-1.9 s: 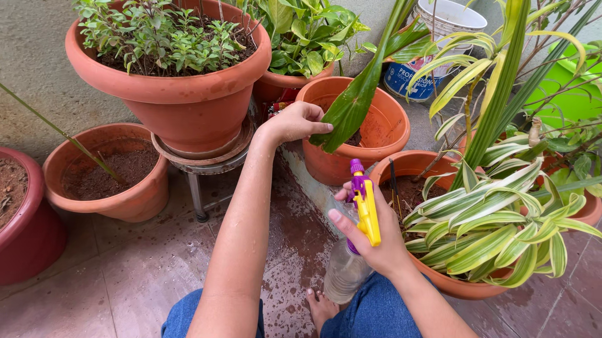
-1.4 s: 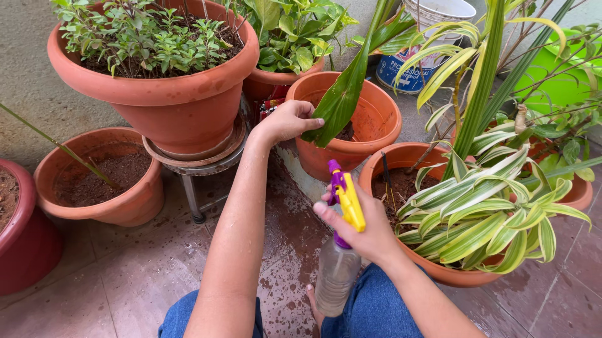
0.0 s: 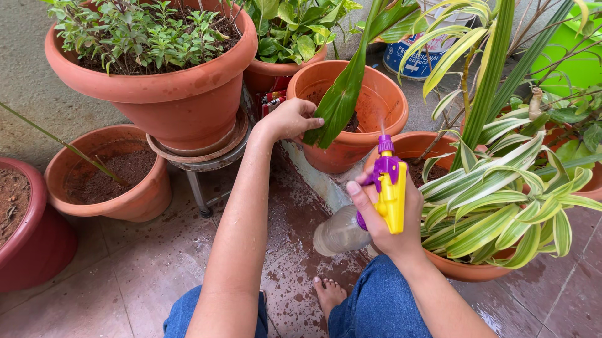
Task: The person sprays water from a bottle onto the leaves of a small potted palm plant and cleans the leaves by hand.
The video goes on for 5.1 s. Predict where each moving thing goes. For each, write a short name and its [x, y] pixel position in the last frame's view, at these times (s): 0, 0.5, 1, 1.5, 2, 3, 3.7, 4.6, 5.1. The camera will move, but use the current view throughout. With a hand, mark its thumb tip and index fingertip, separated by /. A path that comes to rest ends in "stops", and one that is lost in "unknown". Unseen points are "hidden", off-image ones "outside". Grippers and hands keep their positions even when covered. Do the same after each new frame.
clear spray bottle with yellow and purple head: [360, 223] [356, 223] [360, 197] [351, 177] [356, 193] [353, 183] [358, 183] [362, 188] [366, 183]
left hand: [322, 123]/[319, 125] [333, 95]/[329, 95] [337, 101]/[332, 105] [338, 96]/[330, 98] [333, 97]/[327, 101] [326, 45]/[314, 41] [416, 82]/[409, 44] [352, 93]/[349, 92] [388, 67]/[370, 84]
right hand: [351, 188]/[369, 175] [344, 188]/[359, 172] [353, 155]/[366, 144] [344, 140]/[356, 135] [347, 154]/[358, 155] [347, 149]/[364, 137] [361, 154]/[379, 128] [365, 147]/[371, 142] [367, 144]/[377, 132]

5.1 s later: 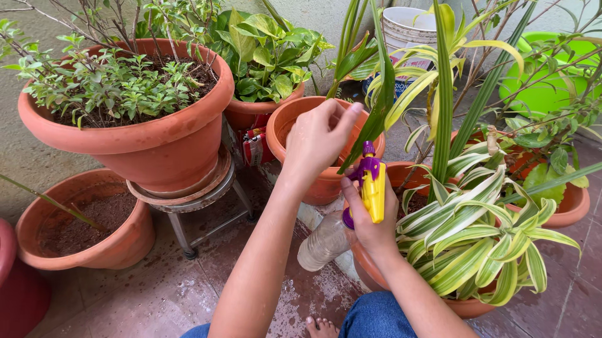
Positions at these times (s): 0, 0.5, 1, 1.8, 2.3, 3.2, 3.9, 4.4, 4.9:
clear spray bottle with yellow and purple head: [345, 222] [341, 227] [337, 229] [338, 225] [343, 235] [329, 221] [320, 180] [318, 181] [272, 163]
left hand: [357, 109]/[342, 123] [354, 121]/[347, 107] [426, 154]/[425, 124] [345, 124]/[337, 111] [343, 140]/[335, 130] [357, 181]/[346, 173] [341, 152]/[338, 119] [348, 137]/[353, 132] [281, 97]/[290, 109]
right hand: [344, 182]/[352, 170] [337, 187]/[350, 173] [338, 204]/[341, 186] [330, 183]/[345, 181] [339, 180]/[340, 187] [320, 201]/[351, 169] [315, 194]/[325, 187] [318, 200]/[327, 183] [326, 185]/[330, 176]

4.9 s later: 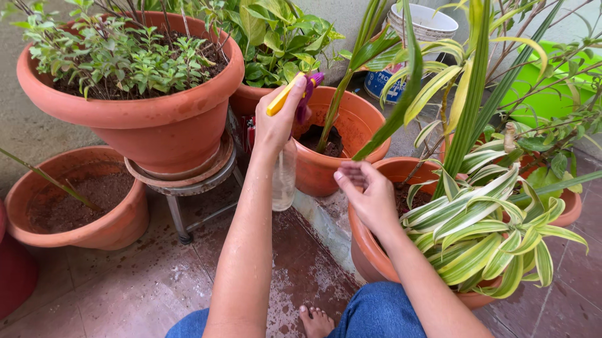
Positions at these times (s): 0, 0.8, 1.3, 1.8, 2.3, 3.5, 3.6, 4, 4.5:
clear spray bottle with yellow and purple head: [286, 150] [287, 148] [293, 139] [289, 144] [294, 144] [289, 171] [288, 171] [289, 166] [294, 140]
left hand: [300, 82]/[307, 96] [313, 82]/[317, 93] [311, 66]/[316, 87] [311, 66]/[316, 83] [314, 63]/[318, 85] [315, 114]/[305, 150] [315, 115]/[306, 147] [315, 107]/[309, 132] [314, 58]/[315, 89]
right hand: [338, 176]/[342, 167] [342, 87]/[361, 79] [332, 68]/[336, 32] [370, 70]/[365, 61] [351, 85]/[360, 67] [339, 105]/[346, 106] [337, 108]/[346, 108] [339, 102]/[346, 102] [383, 37]/[410, 9]

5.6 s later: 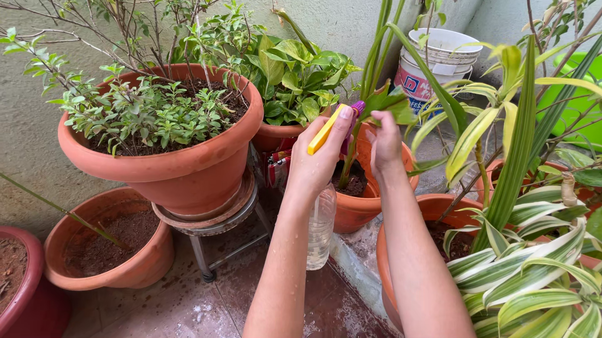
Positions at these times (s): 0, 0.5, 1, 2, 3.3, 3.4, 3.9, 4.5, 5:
clear spray bottle with yellow and purple head: [324, 192] [322, 195] [348, 203] [337, 203] [330, 203] [331, 202] [330, 206] stops
left hand: [345, 112]/[347, 136] [359, 117]/[359, 121] [403, 159]/[383, 88] [373, 133]/[309, 93] [374, 138]/[356, 108] [381, 141]/[354, 106] [383, 143]/[357, 109] [387, 146]/[358, 109] [391, 150]/[363, 110]
right hand: [378, 109]/[372, 103] [392, 76]/[398, 67] [415, 55]/[427, 41] [375, 86]/[372, 71] [366, 103]/[361, 96] [376, 100]/[371, 97] [388, 90]/[393, 65] [386, 91]/[370, 84] [404, 76]/[379, 70]

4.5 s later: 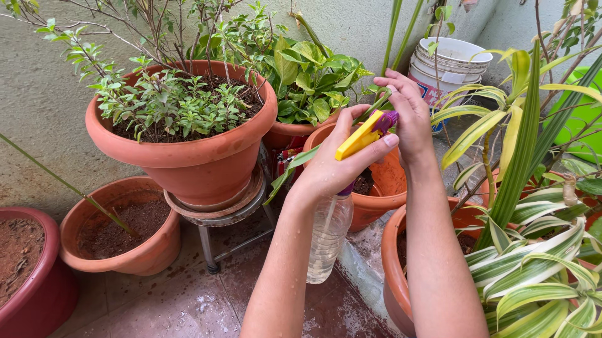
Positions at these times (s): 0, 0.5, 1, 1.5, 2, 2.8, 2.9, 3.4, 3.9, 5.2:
clear spray bottle with yellow and purple head: [339, 199] [340, 200] [338, 200] [332, 201] [332, 201] [338, 198] [335, 197] [299, 203] [295, 213] [344, 205]
left hand: [394, 142]/[367, 107] [397, 145]/[372, 109] [392, 143]/[367, 109] [386, 138]/[362, 106] [380, 131]/[349, 99] [377, 125]/[337, 89] [373, 124]/[338, 91] [332, 111]/[349, 126] [352, 135]/[345, 161] [363, 99]/[378, 112]
right hand: [394, 92]/[378, 84] [412, 77]/[387, 72] [386, 85]/[394, 87] [405, 63]/[413, 64] [401, 82]/[407, 81] [510, 57]/[486, 83] [443, 76]/[439, 77] [379, 105]/[386, 100] [407, 98]/[405, 98] outside

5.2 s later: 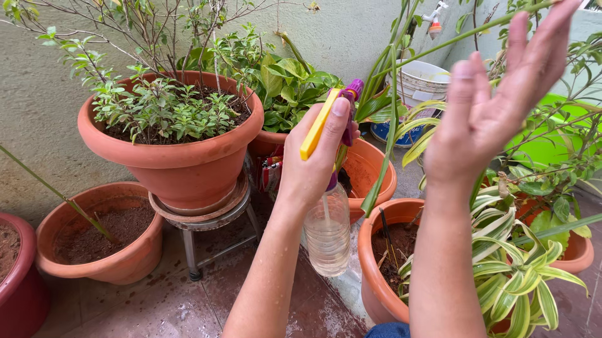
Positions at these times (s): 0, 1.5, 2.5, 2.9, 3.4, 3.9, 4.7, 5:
clear spray bottle with yellow and purple head: [326, 190] [346, 211] [423, 222] [423, 223] [420, 229] [429, 229] outside outside
left hand: [341, 107]/[353, 118] [393, 171]/[373, 128] [390, 84]/[374, 53] [390, 74]/[381, 69] [367, 63]/[361, 71] [380, 64]/[378, 66] outside outside
right hand: [503, 80]/[561, 40] [335, 188]/[389, 128] [444, 168]/[468, 139] [441, 170]/[464, 141] [441, 173]/[455, 145] [434, 175]/[475, 136] outside outside

